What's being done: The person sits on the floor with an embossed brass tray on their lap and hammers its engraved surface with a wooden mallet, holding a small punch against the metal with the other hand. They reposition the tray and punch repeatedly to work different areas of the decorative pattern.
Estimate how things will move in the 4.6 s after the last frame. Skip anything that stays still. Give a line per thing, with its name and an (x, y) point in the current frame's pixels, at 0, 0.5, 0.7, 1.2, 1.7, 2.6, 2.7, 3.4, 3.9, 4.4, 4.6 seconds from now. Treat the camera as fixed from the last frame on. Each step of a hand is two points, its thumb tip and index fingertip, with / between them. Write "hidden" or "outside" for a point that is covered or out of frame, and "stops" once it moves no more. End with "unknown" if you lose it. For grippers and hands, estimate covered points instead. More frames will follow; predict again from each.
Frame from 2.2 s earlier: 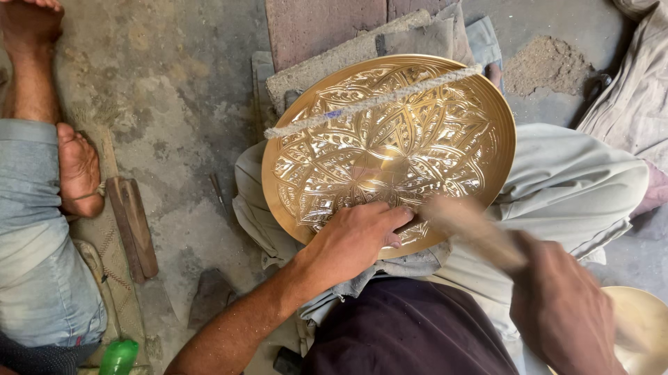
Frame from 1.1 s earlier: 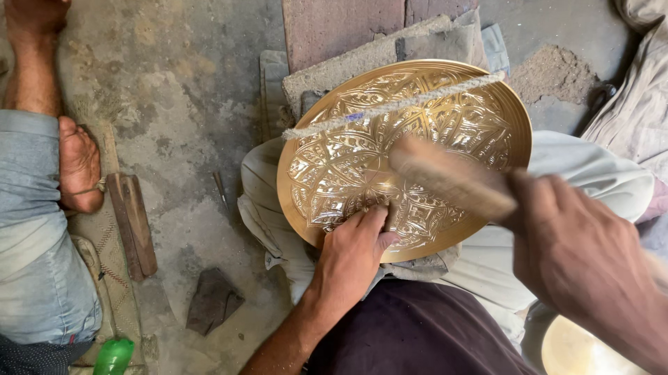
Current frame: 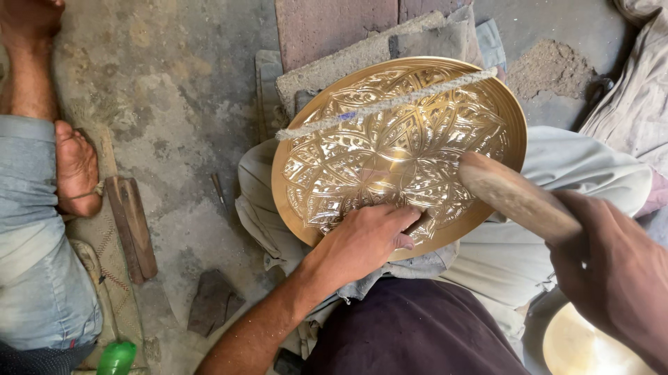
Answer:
wooden mallet: (558, 227) (533, 261) (538, 263) (533, 263) (537, 251) (511, 210) (505, 208) (557, 243) (542, 235) (553, 242) (599, 222)
small wooden-handled punch: (417, 221) (414, 222) (415, 224) (414, 221) (397, 216) (375, 224) (374, 227) (264, 180) (298, 210) (380, 204) (380, 205)
left hand: (414, 242)/(417, 216) (409, 244)/(408, 222) (408, 242)/(411, 221) (407, 246)/(410, 223) (401, 234)/(393, 217) (392, 235)/(375, 221) (390, 234)/(377, 206) (285, 188)/(276, 181) (322, 216)/(313, 212) (397, 214)/(383, 204) (405, 217)/(386, 212)
right hand: (557, 239)/(560, 197) (535, 273)/(529, 232) (535, 273)/(533, 233) (534, 274)/(526, 236) (536, 270)/(542, 224) (528, 215)/(501, 181) (510, 208)/(495, 175) (529, 240)/(561, 233) (515, 233)/(549, 222) (525, 239)/(550, 229) (548, 243)/(587, 225)

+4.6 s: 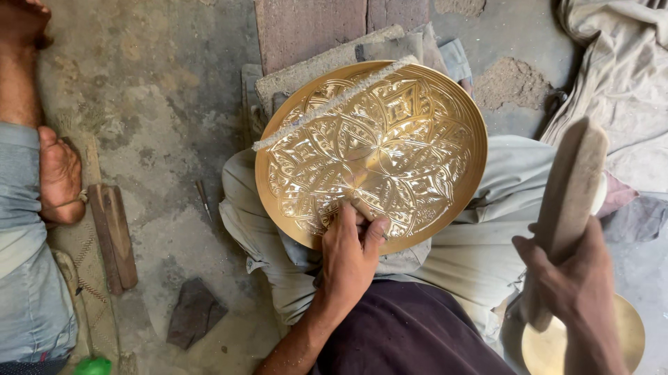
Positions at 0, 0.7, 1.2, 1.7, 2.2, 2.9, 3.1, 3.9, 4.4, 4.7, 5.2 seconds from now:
engraved brass tray: (371, 157) (371, 157) (371, 157) (371, 157) (371, 157) (377, 156) (396, 160) (371, 164) (376, 151) stops
wooden mallet: (564, 221) (530, 230) (546, 280) (556, 232) (496, 206) (534, 169) (498, 166) (470, 184) (511, 214) (441, 197) (448, 196)
small wooden-handled punch: (362, 208) (402, 217) (425, 236) (387, 219) (377, 228) (315, 211) (265, 62) (313, 185) (333, 233) (342, 241) (346, 244)
left hand: (387, 219)/(368, 215) (408, 235)/(401, 212) (409, 252)/(419, 233) (403, 234)/(392, 208) (399, 229)/(384, 211) (340, 210)/(328, 212) (278, 84)/(275, 89) unknown
right hand: (520, 241)/(554, 224) (545, 243)/(529, 207) (512, 291)/(534, 259) (532, 245)/(560, 209) (522, 216)/(496, 176) (506, 196)/(534, 135) (472, 202)/(497, 163) (437, 218)/(466, 182) (486, 245)/(518, 201) (455, 201)/(436, 154) (451, 198)/(422, 158)

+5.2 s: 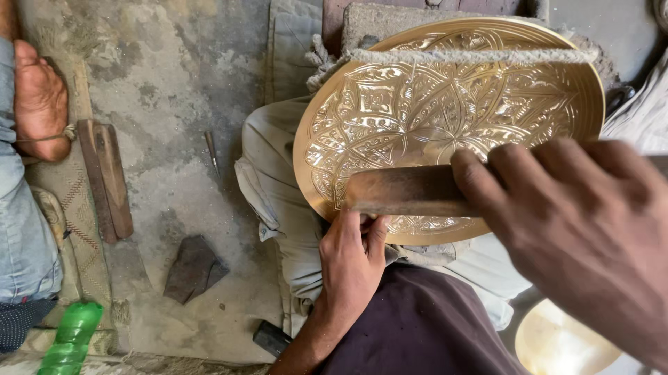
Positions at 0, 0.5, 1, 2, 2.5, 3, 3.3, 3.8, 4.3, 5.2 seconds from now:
wooden mallet: (496, 190) (497, 189) (480, 192) (523, 206) (497, 196) (502, 185) (507, 163) (508, 162) (511, 154) (500, 168)
small wooden-handled punch: (365, 222) (369, 221) (367, 229) (354, 211) (361, 217) (370, 217) (374, 206) (372, 206) (371, 204) (365, 203)
left hand: (389, 215)/(372, 211) (390, 217)/(374, 212) (387, 218)/(374, 214) (369, 221)/(359, 201) (382, 215)/(368, 211) (390, 214)/(375, 205) (392, 213)/(377, 207) (390, 215)/(375, 210) (389, 213)/(374, 211) (385, 212)/(371, 209)
right hand: (499, 191)/(474, 142) (495, 186)/(471, 137) (500, 200)/(477, 153) (550, 231)/(539, 173) (515, 207)/(513, 141) (542, 190)/(505, 140) (546, 186)/(514, 119) (540, 189)/(517, 124) (535, 186)/(511, 111) (522, 180)/(479, 129)

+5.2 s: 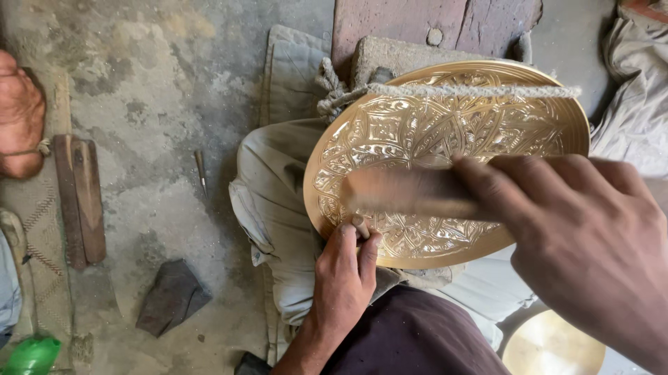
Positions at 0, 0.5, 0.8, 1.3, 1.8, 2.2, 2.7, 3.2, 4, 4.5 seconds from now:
wooden mallet: (491, 195) (487, 199) (479, 194) (483, 199) (480, 198) (486, 202) (484, 213) (470, 210) (479, 222) (461, 227)
small wooden-handled punch: (360, 227) (360, 230) (356, 227) (355, 229) (352, 229) (352, 230) (349, 243) (346, 243) stops
left hand: (379, 236)/(366, 233) (375, 238)/(364, 234) (374, 237)/(362, 234) (372, 239)/(360, 231) (370, 240)/(358, 233) (368, 241)/(357, 231) (367, 240)/(356, 230) (364, 242)/(352, 230) (361, 241)/(349, 228) (355, 243)/(345, 235)
right hand: (511, 206)/(470, 158) (514, 207)/(468, 159) (503, 208)/(473, 151) (500, 221)/(469, 159) (515, 218)/(478, 174) (510, 222)/(474, 160) (489, 216)/(464, 148) (497, 228)/(469, 163) (505, 227)/(469, 170) (490, 222)/(460, 172)

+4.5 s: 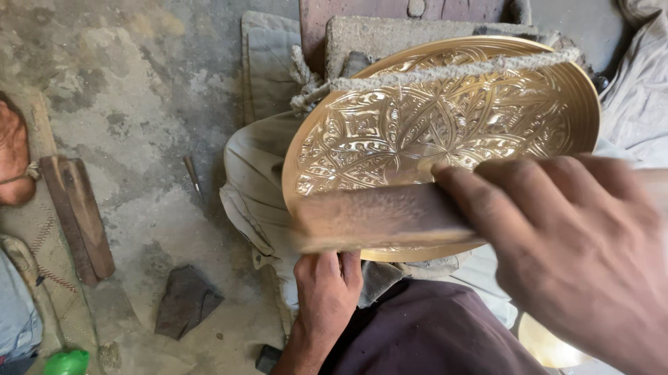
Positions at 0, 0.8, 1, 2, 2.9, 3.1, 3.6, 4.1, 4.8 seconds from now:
engraved brass tray: (440, 148) (440, 148) (440, 148) (440, 148) (440, 148) (440, 148) (435, 150) (408, 122) (412, 146)
wooden mallet: (464, 214) (492, 218) (564, 230) (516, 201) (521, 203) (533, 196) (594, 214) (562, 268) (546, 257)
small wooden-handled punch: (345, 236) (344, 231) (318, 239) (376, 204) (380, 202) (381, 204) (260, 176) (295, 199) (190, 139)
knotted white rope: (452, 72) (452, 72) (452, 72) (452, 72) (452, 72) (452, 72) (452, 72) (452, 72) (317, 80)
left hand: (357, 235)/(346, 228) (355, 233)/(344, 226) (342, 240)/(332, 229) (392, 215)/(375, 207) (395, 214)/(377, 206) (397, 213)/(378, 199) (290, 189)/(276, 178) (320, 201)/(309, 205) (248, 148)/(240, 144)
right hand: (495, 205)/(458, 155) (526, 222)/(491, 169) (552, 242)/(561, 193) (503, 184)/(481, 143) (522, 176)/(503, 135) (529, 174)/(512, 144) (537, 240)/(577, 214) (521, 264)/(549, 247) (505, 268)/(536, 253)

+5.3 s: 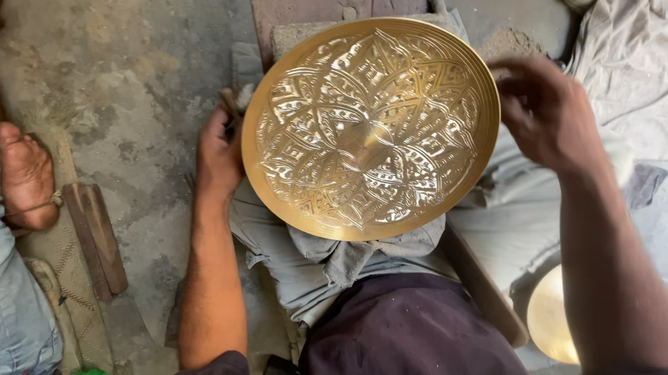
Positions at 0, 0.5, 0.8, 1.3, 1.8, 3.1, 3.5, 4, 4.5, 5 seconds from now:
wooden mallet: (478, 281) (478, 281) (478, 281) (478, 281) (478, 281) (534, 234) (532, 249) (536, 268) (563, 258) (538, 225)
small wooden-handled punch: (230, 106) (219, 8) (258, 28) (213, 112) (180, 170) (410, 210) (416, 208) (421, 231) (413, 210) (415, 210)
knotted white rope: (245, 98) (309, 10) (387, 24) (360, 97) (385, 137) stops
left hand: (254, 115)/(253, 101) (253, 13)/outside (294, 60)/(288, 20) (255, 105)/(234, 105) (203, 148)/(209, 157) (405, 225)/(412, 207) (407, 229)/(417, 204) (390, 234)/(427, 226) (408, 226)/(409, 201) (404, 226)/(412, 206)
right hand: (486, 97)/(484, 66) (441, 72)/(425, 28) outside/(501, 25) (487, 73)/(471, 89) (522, 105)/(525, 105) (528, 261)/(540, 225) (514, 275)/(539, 243) (497, 296)/(525, 275) (520, 286)/(552, 280) (532, 258)/(543, 218)

